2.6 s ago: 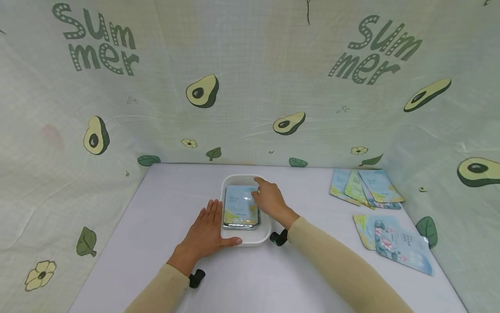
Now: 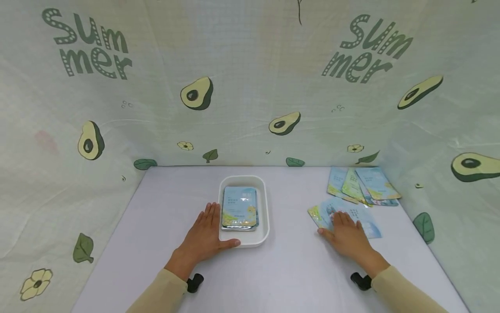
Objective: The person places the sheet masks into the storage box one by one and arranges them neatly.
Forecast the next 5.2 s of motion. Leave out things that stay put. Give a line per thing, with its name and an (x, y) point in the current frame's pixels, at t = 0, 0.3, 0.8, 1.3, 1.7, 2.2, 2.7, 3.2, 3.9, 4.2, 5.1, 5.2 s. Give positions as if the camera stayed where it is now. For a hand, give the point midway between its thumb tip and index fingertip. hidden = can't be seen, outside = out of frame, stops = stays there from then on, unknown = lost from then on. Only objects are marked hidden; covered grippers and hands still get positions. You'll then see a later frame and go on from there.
blue sheet mask packet with pink flowers: (350, 218) (347, 216) (303, 217) (294, 216) (295, 216) (295, 212) (295, 209) (293, 205) (291, 192) (283, 182) (239, 202) (239, 204)
light blue and yellow sheet mask packet: (323, 215) (335, 217) stops
right hand: (331, 223) (335, 226) (301, 232) (301, 207) (299, 211) (301, 207) (302, 199) (302, 196) (301, 180) (293, 172) (246, 189) (245, 190)

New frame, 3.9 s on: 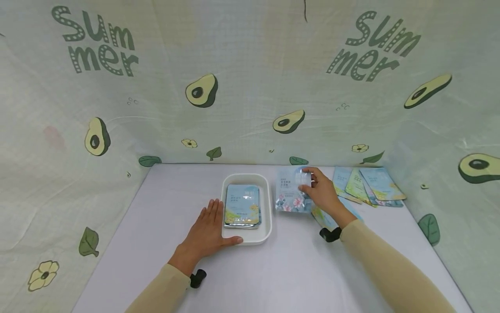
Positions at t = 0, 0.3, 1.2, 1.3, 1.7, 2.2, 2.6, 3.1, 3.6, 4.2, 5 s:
blue sheet mask packet with pink flowers: (295, 190) (286, 180) (241, 199) (241, 201) (240, 202) stops
light blue and yellow sheet mask packet: (339, 214) (339, 214) (339, 214) (339, 214) (339, 214) (339, 214) (337, 213) (320, 210) (305, 211) stops
right hand: (304, 179) (297, 171) (249, 188) (248, 188) (249, 189) (276, 187) (320, 213) (313, 222) (305, 210) (313, 209) (311, 209)

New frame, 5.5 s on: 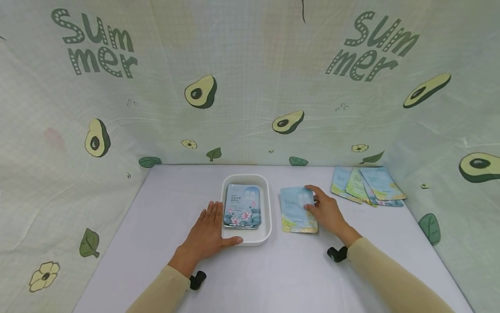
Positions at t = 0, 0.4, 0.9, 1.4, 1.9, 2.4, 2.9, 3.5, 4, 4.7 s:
light blue and yellow sheet mask packet: (298, 210) (296, 204) (295, 193) (278, 181) (250, 197) (241, 201) stops
light blue and yellow sheet mask packet: (342, 183) (342, 183) (342, 183) (342, 183) (342, 183) (342, 183) (342, 183) (342, 183) (343, 184) (319, 190)
right hand: (309, 198) (307, 193) (308, 182) (290, 169) (258, 183) (250, 189) (253, 189) (312, 187) (335, 197) (306, 209)

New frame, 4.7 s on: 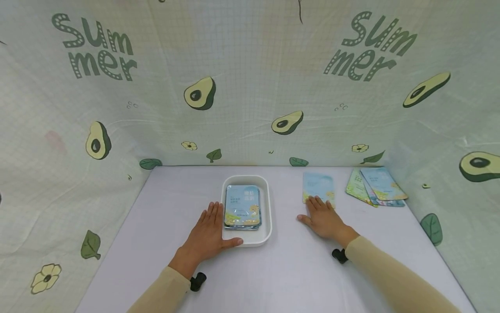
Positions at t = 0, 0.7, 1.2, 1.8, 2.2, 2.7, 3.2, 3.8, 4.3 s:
light blue and yellow sheet mask packet: (319, 190) (301, 205) (301, 208) (299, 205) (299, 205) (297, 200) (296, 194) (280, 182) (250, 196)
right hand: (306, 210) (294, 220) (305, 201) (305, 200) (304, 198) (305, 191) (305, 184) (289, 172) (257, 185)

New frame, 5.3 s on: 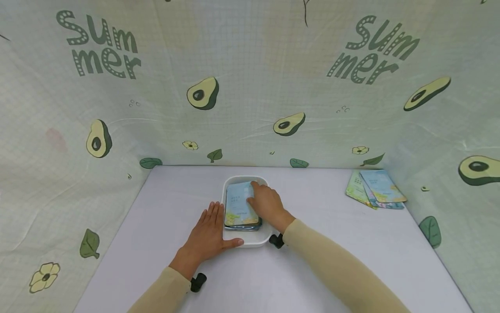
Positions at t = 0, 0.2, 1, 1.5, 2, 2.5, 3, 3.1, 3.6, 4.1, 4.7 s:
light blue and yellow sheet mask packet: (383, 186) (383, 186) (383, 186) (382, 185) (372, 187) (342, 195) (304, 206) (304, 207) (303, 208) stops
right hand: (250, 192) (256, 189) (346, 190) (376, 196) (361, 198) (319, 211) (288, 227) (294, 217) (309, 206) (309, 202) (305, 197)

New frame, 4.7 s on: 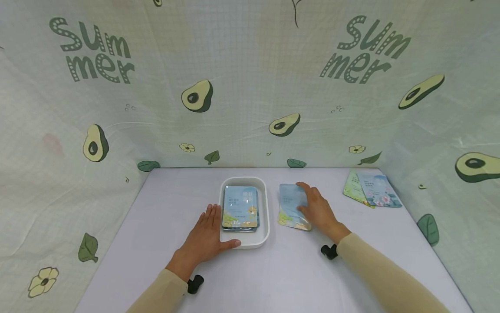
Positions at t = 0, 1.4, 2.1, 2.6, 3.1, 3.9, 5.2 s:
light blue and yellow sheet mask packet: (295, 207) (274, 190) (240, 204) stops
blue sheet mask packet with pink flowers: (379, 190) (379, 190) (379, 190) (379, 190) (379, 190) (378, 189) (297, 206)
right hand: (301, 198) (283, 178) (248, 191) (249, 194) (280, 191) (365, 197) (285, 227)

